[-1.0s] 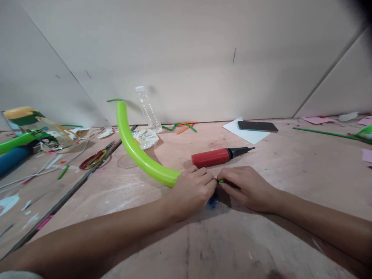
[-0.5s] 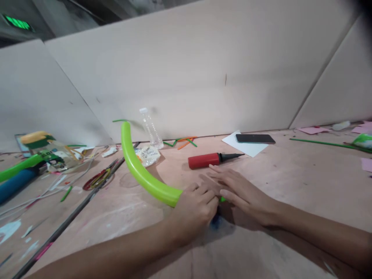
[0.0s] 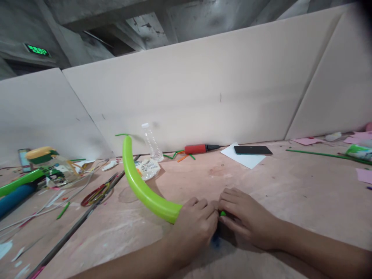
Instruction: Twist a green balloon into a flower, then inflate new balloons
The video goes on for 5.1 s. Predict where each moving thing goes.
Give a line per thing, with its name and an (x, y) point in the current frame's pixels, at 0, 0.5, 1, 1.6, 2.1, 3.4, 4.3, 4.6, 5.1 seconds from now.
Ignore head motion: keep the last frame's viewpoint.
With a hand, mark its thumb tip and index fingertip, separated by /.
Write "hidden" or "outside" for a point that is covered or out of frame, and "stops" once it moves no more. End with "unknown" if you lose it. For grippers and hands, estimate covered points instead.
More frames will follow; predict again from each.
long lime-green balloon: (151, 200) (151, 200) (152, 200) (153, 200) (161, 208) (192, 215) (192, 213) (191, 216) (191, 217)
left hand: (219, 220)/(214, 224) (218, 219)/(214, 224) (217, 219)/(214, 224) (217, 218)/(214, 223) (208, 219)/(206, 207) (176, 225)/(176, 212) (228, 231)/(226, 209) (247, 236)/(232, 217) (241, 233)/(232, 222)
right hand: (220, 218)/(223, 220) (221, 217)/(224, 222) (221, 216)/(223, 221) (222, 217)/(224, 222) (237, 201)/(245, 212) (271, 195)/(276, 205) (269, 201)/(275, 213) (269, 200)/(281, 215) (267, 201)/(280, 216)

